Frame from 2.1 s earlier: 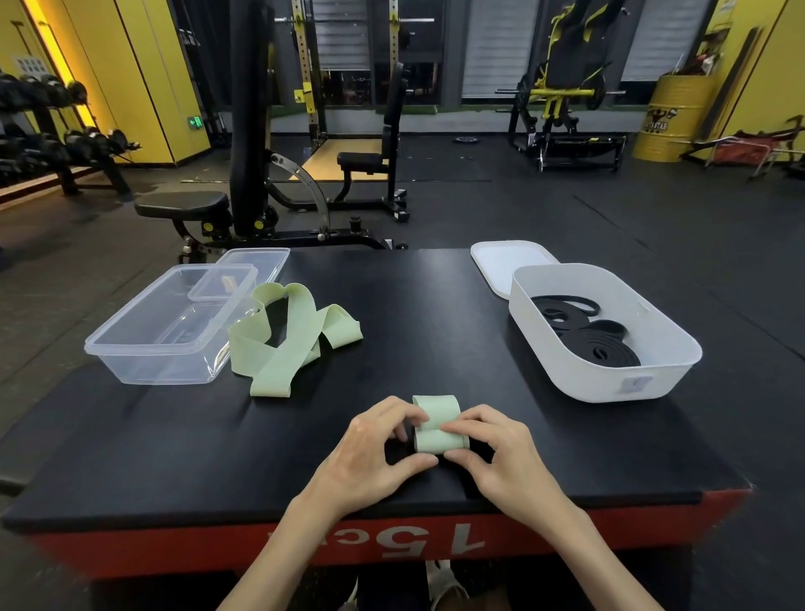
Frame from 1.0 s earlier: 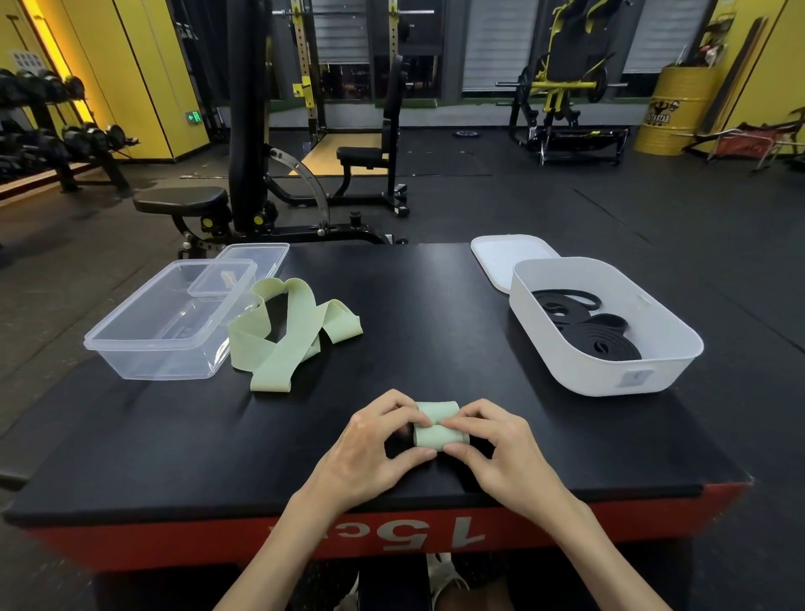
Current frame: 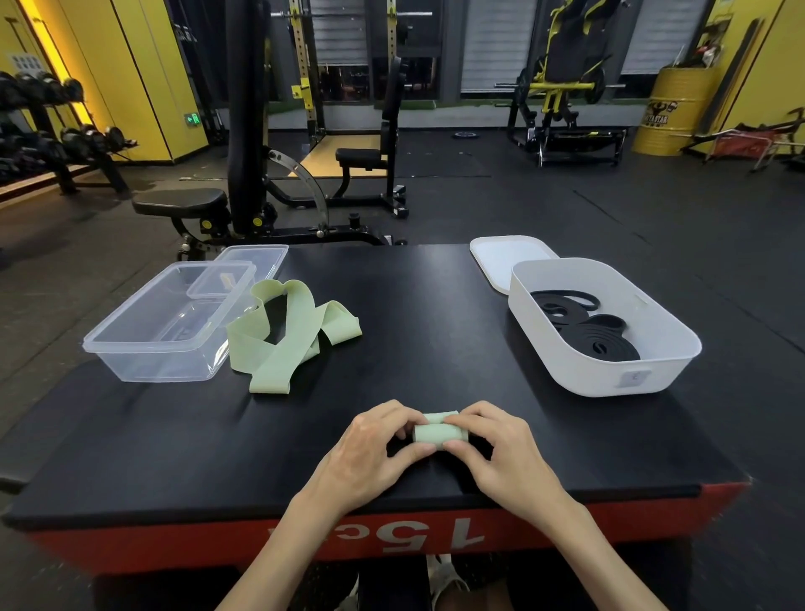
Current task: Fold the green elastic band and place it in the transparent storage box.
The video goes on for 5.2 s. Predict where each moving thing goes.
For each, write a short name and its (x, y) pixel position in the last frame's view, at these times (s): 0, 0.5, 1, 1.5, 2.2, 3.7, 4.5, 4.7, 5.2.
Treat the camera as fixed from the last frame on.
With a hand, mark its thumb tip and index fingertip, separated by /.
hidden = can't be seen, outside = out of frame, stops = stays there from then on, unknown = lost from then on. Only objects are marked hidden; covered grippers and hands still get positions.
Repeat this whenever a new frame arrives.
light green elastic band: (440, 430) (440, 426) (440, 423) (433, 421) (368, 357) (166, 354) (179, 360) stops
left hand: (435, 440)/(427, 423) (437, 433)/(427, 412) (433, 422)/(432, 402) (427, 409)/(432, 413) (383, 351)/(385, 348) (179, 355)/(196, 358) (170, 349)/(187, 356) (186, 351)/(195, 350) (257, 289)/(268, 288)
right hand: (446, 439)/(441, 419) (442, 437)/(442, 417) (445, 424)/(438, 406) (441, 412)/(435, 405) (379, 354)/(376, 343) (295, 334)/(305, 341) (299, 325)/(306, 335) (306, 317)/(309, 321) (303, 343)/(299, 358)

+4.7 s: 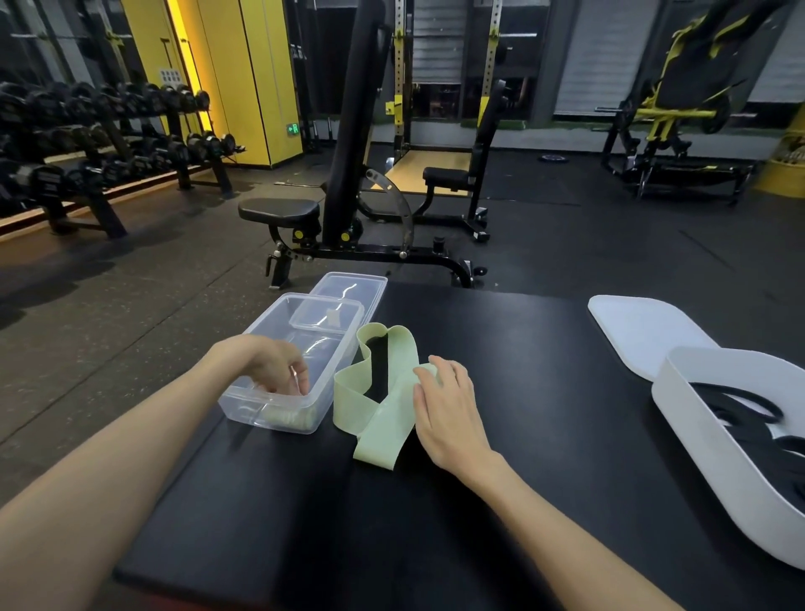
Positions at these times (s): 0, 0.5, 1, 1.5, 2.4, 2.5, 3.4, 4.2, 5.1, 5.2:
light green elastic band: (396, 403) (409, 394) (458, 385) (552, 434) (565, 380) (567, 372) (584, 384) (588, 325) (603, 394) (598, 375)
left hand: (291, 397)/(299, 397) (374, 346)/(386, 346) (457, 337)/(473, 349) (521, 340)/(528, 333) (590, 265)/(597, 257) (596, 272)/(599, 246) (598, 357)/(588, 361) (534, 408)/(535, 391) (579, 469)/(566, 476) (578, 468)/(559, 465)
right hand: (422, 384)/(418, 383) (415, 414)/(408, 429) (489, 360)/(482, 350) (555, 344)/(555, 309) (612, 324)/(590, 315) (593, 346)/(582, 316) (632, 272)/(622, 272) (672, 214)/(659, 209) (652, 248)/(644, 241) (651, 245)/(645, 242)

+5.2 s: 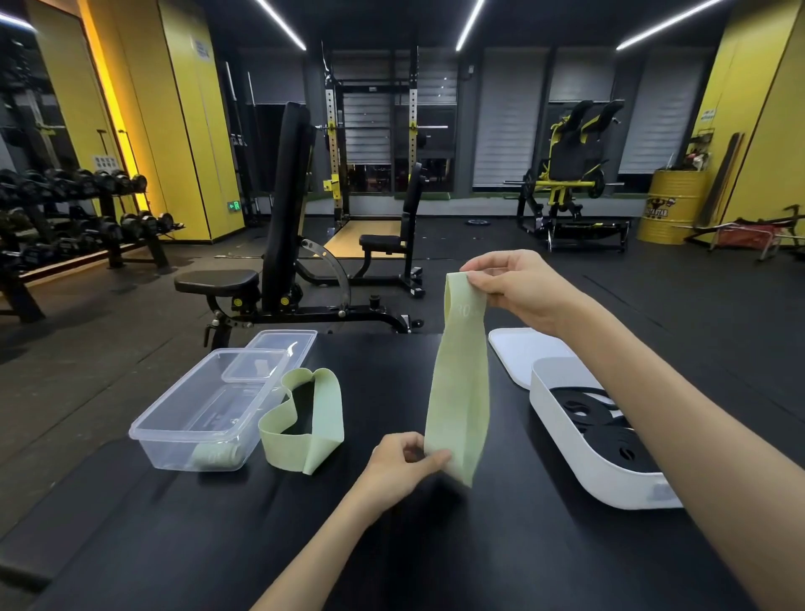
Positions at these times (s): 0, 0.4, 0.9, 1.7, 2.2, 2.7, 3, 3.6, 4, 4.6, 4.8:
light green elastic band: (459, 378) (447, 352) (445, 401) (454, 375) (446, 401) (433, 449) (426, 454) (426, 449) (431, 459) stops
left hand: (453, 453)/(444, 457) (443, 337)/(424, 305) (449, 331)/(453, 324) (456, 375)/(469, 373) (443, 395)/(455, 401) (436, 428)/(435, 432) (428, 451)/(418, 433) (422, 523)/(416, 518) (432, 535)/(431, 539) stops
right hand: (469, 279)/(463, 278) (450, 275)/(444, 282) (444, 277)/(442, 296) (459, 274)/(457, 262) (441, 320)/(437, 311) (434, 366)/(426, 350) (456, 397)/(444, 366) (432, 520)/(426, 511) (447, 535)/(439, 540) stops

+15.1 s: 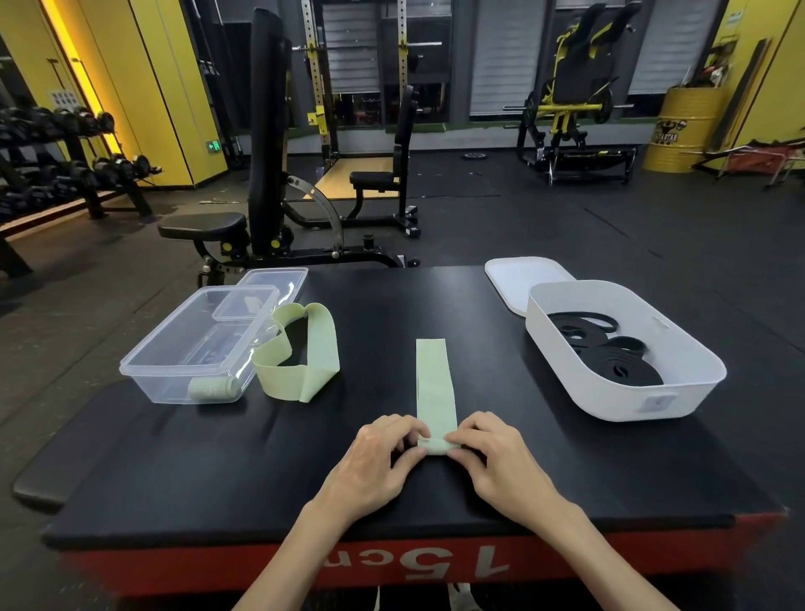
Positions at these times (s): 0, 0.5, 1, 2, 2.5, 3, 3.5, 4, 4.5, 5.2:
light green elastic band: (435, 397) (436, 396) (435, 396) (436, 398) (438, 402) (439, 402) (438, 401) (439, 405) (440, 405) (439, 414)

